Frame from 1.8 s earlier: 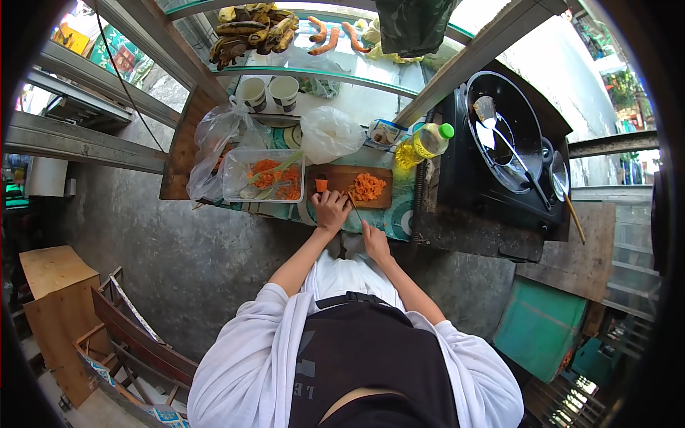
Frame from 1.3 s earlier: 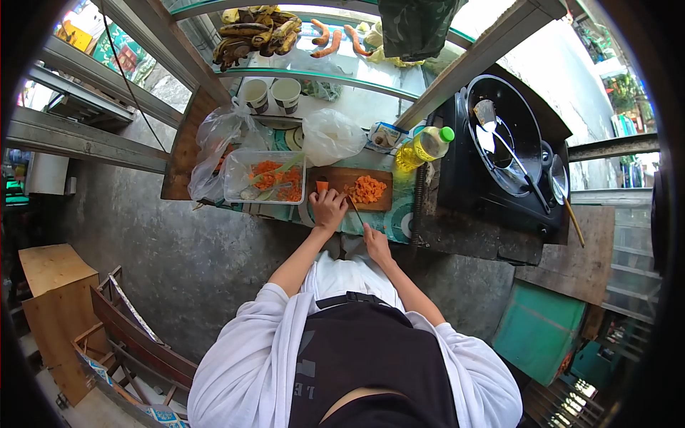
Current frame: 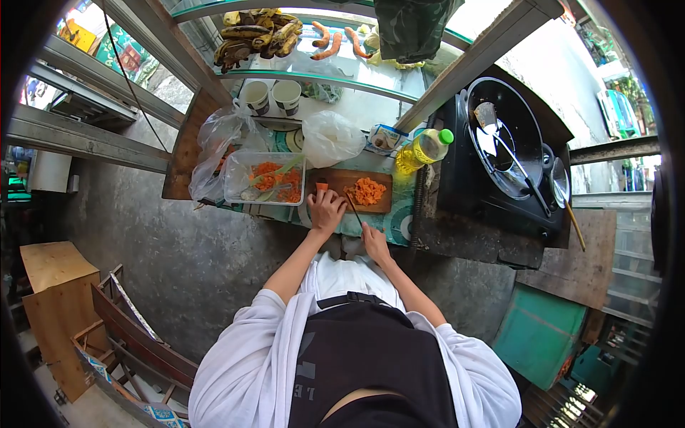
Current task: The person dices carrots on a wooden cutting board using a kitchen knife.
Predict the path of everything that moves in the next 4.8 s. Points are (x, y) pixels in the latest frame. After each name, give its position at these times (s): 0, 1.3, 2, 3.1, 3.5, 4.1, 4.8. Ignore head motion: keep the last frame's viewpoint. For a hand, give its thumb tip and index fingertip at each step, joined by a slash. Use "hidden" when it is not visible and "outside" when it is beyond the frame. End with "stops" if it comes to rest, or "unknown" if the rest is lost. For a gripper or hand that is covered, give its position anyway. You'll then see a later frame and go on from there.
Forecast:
kitchen knife: (355, 213) (354, 215) (372, 209) (374, 210) (373, 210) (373, 214) (370, 203)
left hand: (345, 203)/(342, 202) (343, 203)/(342, 202) (360, 195)/(358, 188) (365, 191)/(361, 181) (364, 198)/(361, 186) (341, 181)/(344, 177) (327, 195)/(329, 182)
right hand: (364, 223)/(365, 238) (361, 222)/(362, 234) (375, 221)/(382, 222) (379, 224)/(383, 223) (378, 223)/(382, 222) (378, 231)/(383, 230) (370, 215)/(371, 220)

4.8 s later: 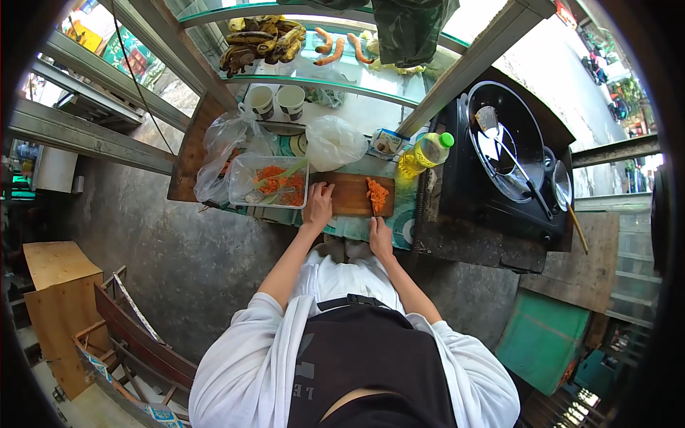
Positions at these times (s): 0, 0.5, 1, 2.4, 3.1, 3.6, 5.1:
kitchen knife: (372, 207) (371, 205) (374, 211) (374, 216) (361, 220) (361, 214) (354, 214)
left hand: (330, 199)/(332, 185) (339, 198)/(337, 186) (350, 207)/(349, 191) (342, 209)/(334, 191) (348, 210)/(344, 196) stops
right hand: (373, 218)/(374, 223) (374, 220)/(373, 227) (376, 222)/(375, 226) (382, 231)/(382, 236) (366, 228)/(365, 240) (370, 226)/(368, 240) (363, 227)/(362, 241)

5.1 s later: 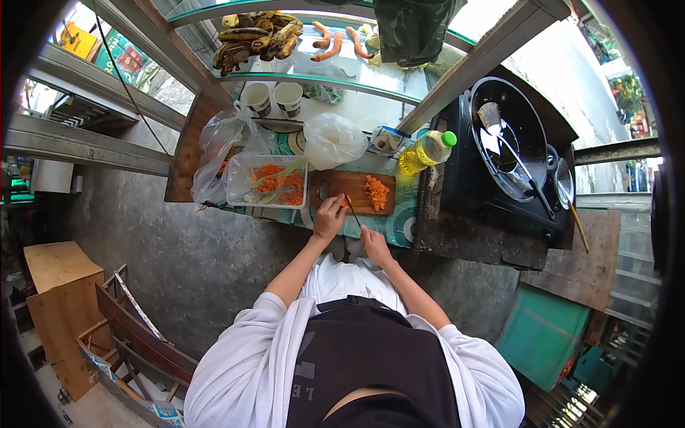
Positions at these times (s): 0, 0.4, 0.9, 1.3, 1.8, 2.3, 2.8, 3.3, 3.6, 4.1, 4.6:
kitchen knife: (354, 213) (352, 216) (362, 215) (352, 213) (353, 217) (352, 218) (353, 217) (352, 218) (352, 218) (351, 219) (362, 229)
thick carrot chunk: (345, 200) (343, 201) (344, 201) (342, 202) (343, 202) (342, 202) (343, 201) (343, 201) (343, 202) (342, 202) (334, 190)
left hand: (346, 208)/(342, 194) (346, 208)/(342, 195) (347, 208)/(343, 195) (345, 207)/(341, 196) (344, 208)/(341, 196) (343, 208)/(340, 196) (343, 207)/(339, 196) (343, 207)/(339, 197) (343, 208)/(340, 197) (345, 209)/(340, 196) (342, 194)/(335, 179)
right hand: (364, 226)/(363, 239) (358, 224)/(358, 235) (370, 222)/(366, 240) (363, 227)/(361, 244) (362, 230)/(362, 243) (362, 230)/(363, 243) (362, 228)/(365, 241) (360, 227)/(363, 239) (359, 227)/(358, 237) (358, 227)/(357, 235) (373, 237)/(375, 250)

